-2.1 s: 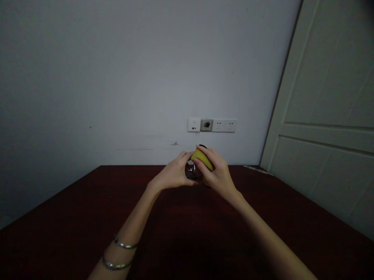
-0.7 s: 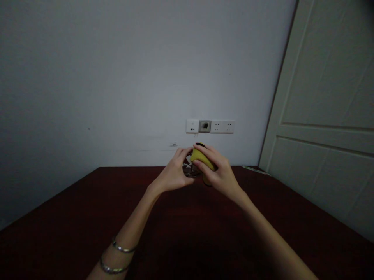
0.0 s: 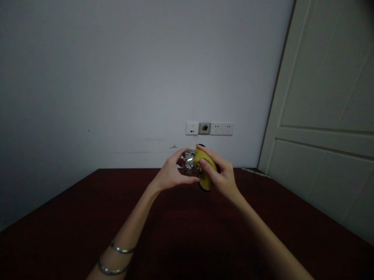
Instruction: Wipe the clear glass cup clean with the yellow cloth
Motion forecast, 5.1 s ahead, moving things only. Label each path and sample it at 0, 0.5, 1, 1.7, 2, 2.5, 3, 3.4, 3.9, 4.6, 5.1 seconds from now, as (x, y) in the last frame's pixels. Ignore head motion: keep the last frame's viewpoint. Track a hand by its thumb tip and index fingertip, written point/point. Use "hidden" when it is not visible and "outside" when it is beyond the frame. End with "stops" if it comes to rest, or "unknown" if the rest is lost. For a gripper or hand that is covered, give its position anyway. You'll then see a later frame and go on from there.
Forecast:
yellow cloth: (206, 166) (203, 163) (197, 163) (201, 164) (207, 168) (202, 164) (208, 166) (207, 166) (207, 168) (202, 167) (202, 166)
left hand: (200, 180)/(192, 150) (197, 175)/(191, 148) (196, 173)/(190, 147) (197, 178)/(192, 150) (199, 183)/(196, 153) (198, 173)/(197, 161) (194, 189)/(185, 146) (199, 185)/(195, 153) (197, 182)/(196, 152) (190, 178)/(193, 150) (190, 176)/(197, 151)
right hand: (200, 162)/(196, 148) (199, 166)/(194, 150) (193, 173)/(187, 156) (195, 165)/(192, 149) (204, 156)/(200, 145) (189, 183)/(197, 145) (194, 171)/(202, 144) (200, 165)/(201, 144) (204, 153)/(199, 146) (195, 165)/(194, 150) (196, 163)/(196, 149)

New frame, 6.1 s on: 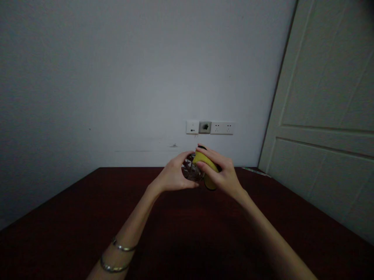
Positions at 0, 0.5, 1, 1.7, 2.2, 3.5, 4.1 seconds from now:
clear glass cup: (191, 168) (191, 166) (190, 166) (189, 162) (188, 161) (192, 159) (192, 162)
left hand: (198, 184)/(197, 153) (198, 182)/(194, 151) (201, 183)/(196, 154) (200, 177)/(195, 155) (199, 177)/(194, 154) (202, 172)/(198, 155) (198, 183)/(190, 150)
right hand: (199, 164)/(195, 149) (199, 160)/(196, 146) (200, 159)/(197, 145) (198, 163)/(197, 147) (197, 165)/(195, 148) (201, 170)/(202, 141) (192, 170)/(200, 141)

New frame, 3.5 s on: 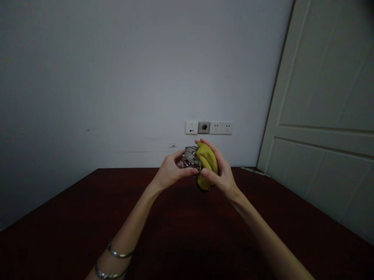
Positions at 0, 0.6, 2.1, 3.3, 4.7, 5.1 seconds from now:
clear glass cup: (191, 159) (191, 162) (191, 166) (190, 167) stops
yellow cloth: (207, 163) (204, 163) (203, 164) (199, 163) (204, 166) (204, 167)
left hand: (201, 172)/(196, 155) (197, 183)/(189, 150) (197, 182)/(194, 148) (196, 180)/(195, 152) (200, 183)/(193, 155) (199, 183)/(193, 155)
right hand: (200, 170)/(201, 141) (191, 170)/(199, 141) (197, 161)/(194, 148) (191, 167)/(188, 152) (199, 157)/(196, 147) (201, 155)/(197, 147)

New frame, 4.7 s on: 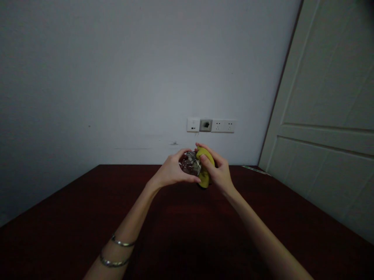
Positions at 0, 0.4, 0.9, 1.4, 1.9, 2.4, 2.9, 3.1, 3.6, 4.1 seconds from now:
left hand: (200, 182)/(194, 153) (200, 182)/(194, 153) (202, 171)/(196, 154) (202, 165)/(196, 153) (191, 185)/(190, 146) (200, 177)/(196, 150) (206, 182)/(198, 154) (204, 180)/(195, 156) (201, 182)/(196, 155) (200, 184)/(196, 155)
right hand: (200, 156)/(197, 146) (202, 154)/(198, 146) (207, 160)/(200, 142) (186, 176)/(197, 142) (189, 171)/(202, 139) (193, 166)/(202, 139) (204, 154)/(199, 141) (200, 156)/(197, 142) (199, 154)/(194, 145) (198, 157)/(195, 144)

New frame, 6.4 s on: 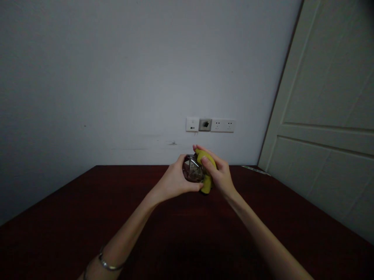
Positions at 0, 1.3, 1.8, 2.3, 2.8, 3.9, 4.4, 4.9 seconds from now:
left hand: (204, 186)/(196, 162) (200, 188)/(197, 162) (205, 193)/(201, 164) (199, 173)/(196, 164) (200, 187)/(199, 164) (202, 183)/(197, 156) (200, 183)/(196, 154) (198, 182)/(196, 155)
right hand: (201, 158)/(196, 147) (197, 158)/(194, 151) (203, 153)/(197, 148) (189, 191)/(196, 146) (190, 179)/(200, 142) (202, 154)/(196, 147) (197, 159)/(194, 147) (194, 167)/(190, 152)

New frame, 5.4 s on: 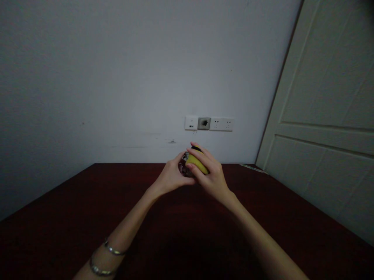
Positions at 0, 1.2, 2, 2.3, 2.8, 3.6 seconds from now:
yellow cloth: (198, 163) (198, 165) (202, 162) (205, 165) (200, 162) (200, 163)
left hand: (196, 180)/(194, 155) (196, 178)/(192, 155) (199, 182)/(193, 155) (202, 180)/(197, 162) (195, 166)/(194, 167) (199, 179)/(194, 153)
right hand: (189, 165)/(187, 149) (189, 170)/(186, 153) (193, 157)/(192, 146) (201, 152)/(194, 146) (186, 177)/(191, 145) (192, 164)/(189, 151)

